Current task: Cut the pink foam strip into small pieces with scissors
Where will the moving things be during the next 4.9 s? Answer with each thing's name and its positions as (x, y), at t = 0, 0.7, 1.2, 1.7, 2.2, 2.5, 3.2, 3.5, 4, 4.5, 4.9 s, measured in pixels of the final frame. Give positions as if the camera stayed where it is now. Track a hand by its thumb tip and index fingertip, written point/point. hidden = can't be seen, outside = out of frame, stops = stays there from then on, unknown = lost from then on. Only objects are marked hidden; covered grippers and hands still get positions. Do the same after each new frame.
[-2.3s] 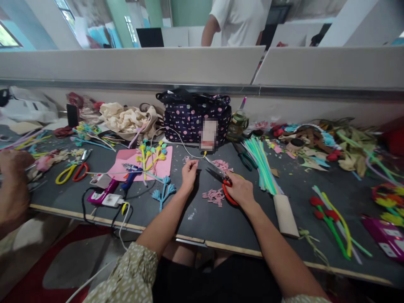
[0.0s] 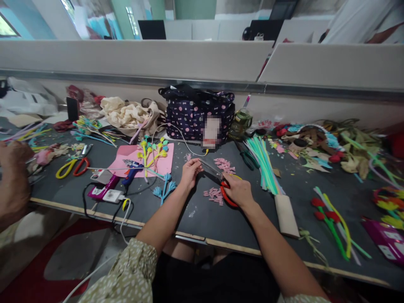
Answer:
red-handled scissors: (222, 183) (222, 183) (224, 182) (224, 182) (223, 182) (224, 182) (223, 183) (223, 183) (224, 181) (231, 178) (233, 176)
small pink foam strip: (199, 165) (200, 164) (199, 163) (200, 162) (199, 163) (198, 162) (200, 164) (200, 164) (200, 163) (216, 178) (217, 185)
left hand: (202, 162)/(200, 160) (203, 162)/(200, 160) (203, 160)/(200, 159) (203, 161)/(200, 159) (203, 160)/(200, 159) (202, 160)/(198, 158) (204, 162)/(201, 160) (204, 162)/(201, 160) (203, 161)/(201, 160) (218, 178)/(217, 177) (219, 187)/(219, 186)
right hand: (224, 184)/(222, 173) (224, 185)/(222, 175) (226, 183)/(223, 173) (226, 183)/(223, 174) (225, 183)/(223, 174) (227, 183)/(224, 172) (225, 184)/(222, 175) (225, 184)/(222, 174) (227, 182)/(223, 175) (232, 177)/(230, 169) (234, 176)/(233, 168)

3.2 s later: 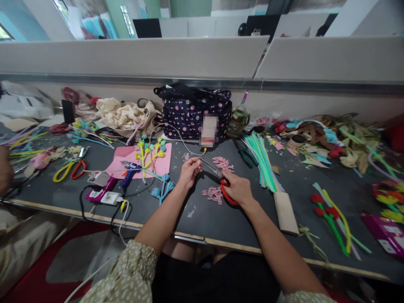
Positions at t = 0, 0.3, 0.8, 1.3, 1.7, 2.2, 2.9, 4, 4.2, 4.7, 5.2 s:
red-handled scissors: (222, 182) (222, 182) (223, 180) (230, 177) (232, 174) (235, 173) (231, 175) (227, 178) (227, 178) (230, 177) (226, 177)
small pink foam strip: (198, 163) (198, 163) (197, 162) (214, 177) (215, 185) hidden hidden hidden hidden hidden hidden
left hand: (202, 161)/(199, 160) (202, 161)/(199, 160) (201, 161)/(199, 160) (216, 177)/(215, 176) (218, 186)/(218, 185) (219, 181)/(224, 177) (224, 181)/(226, 175) (201, 163)/(202, 162) (202, 163)/(201, 162) (198, 159)/(197, 158) (199, 160)/(198, 160)
right hand: (224, 183)/(221, 173) (223, 183)/(220, 173) (225, 181)/(222, 173) (230, 176)/(228, 168) (233, 175)/(232, 167) (235, 172)/(235, 165) (232, 175)/(231, 167) (229, 179)/(226, 169) (229, 179)/(226, 170) (230, 177)/(228, 166) (228, 178)/(226, 170)

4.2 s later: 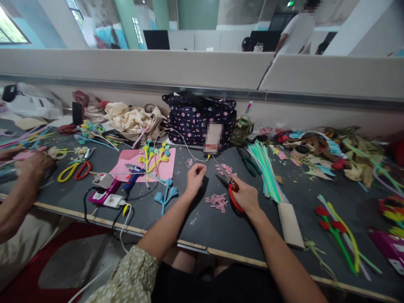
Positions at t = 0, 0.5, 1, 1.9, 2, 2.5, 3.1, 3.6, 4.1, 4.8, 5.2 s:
right hand: (232, 186)/(230, 177) (234, 185)/(232, 174) (232, 186)/(230, 177) (230, 188)/(226, 180) (230, 188)/(226, 180) (230, 188)/(226, 180) (229, 189)/(225, 182) (229, 189)/(225, 181) (229, 189)/(225, 181) (228, 191)/(223, 183) (227, 191)/(223, 185)

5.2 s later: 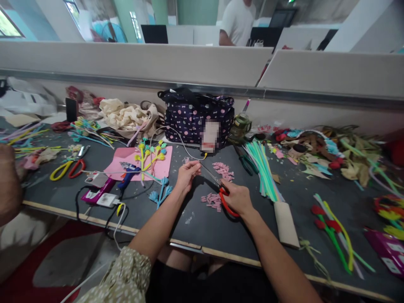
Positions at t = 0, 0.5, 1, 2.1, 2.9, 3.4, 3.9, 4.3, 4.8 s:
left hand: (201, 165)/(199, 163) (201, 165)/(199, 164) (202, 166)/(199, 164) (201, 166)/(198, 164) (200, 165)/(198, 162) (200, 165)/(199, 163) (202, 165)/(201, 163) (203, 173)/(208, 165) (199, 164)/(196, 162)
right hand: (223, 190)/(219, 184) (223, 191)/(219, 183) (222, 191)/(219, 183) (221, 190)/(218, 185) (225, 188)/(222, 178) (224, 189)/(221, 178) (225, 187)/(224, 177) stops

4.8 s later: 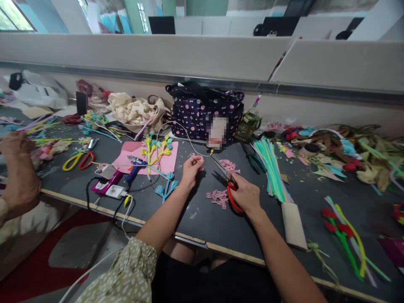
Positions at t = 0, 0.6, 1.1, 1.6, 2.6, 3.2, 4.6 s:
right hand: (232, 184)/(230, 173) (230, 187)/(226, 176) (229, 188)/(225, 177) (229, 188)/(225, 178) (228, 188)/(225, 181) (231, 185)/(229, 175) (230, 186)/(228, 176)

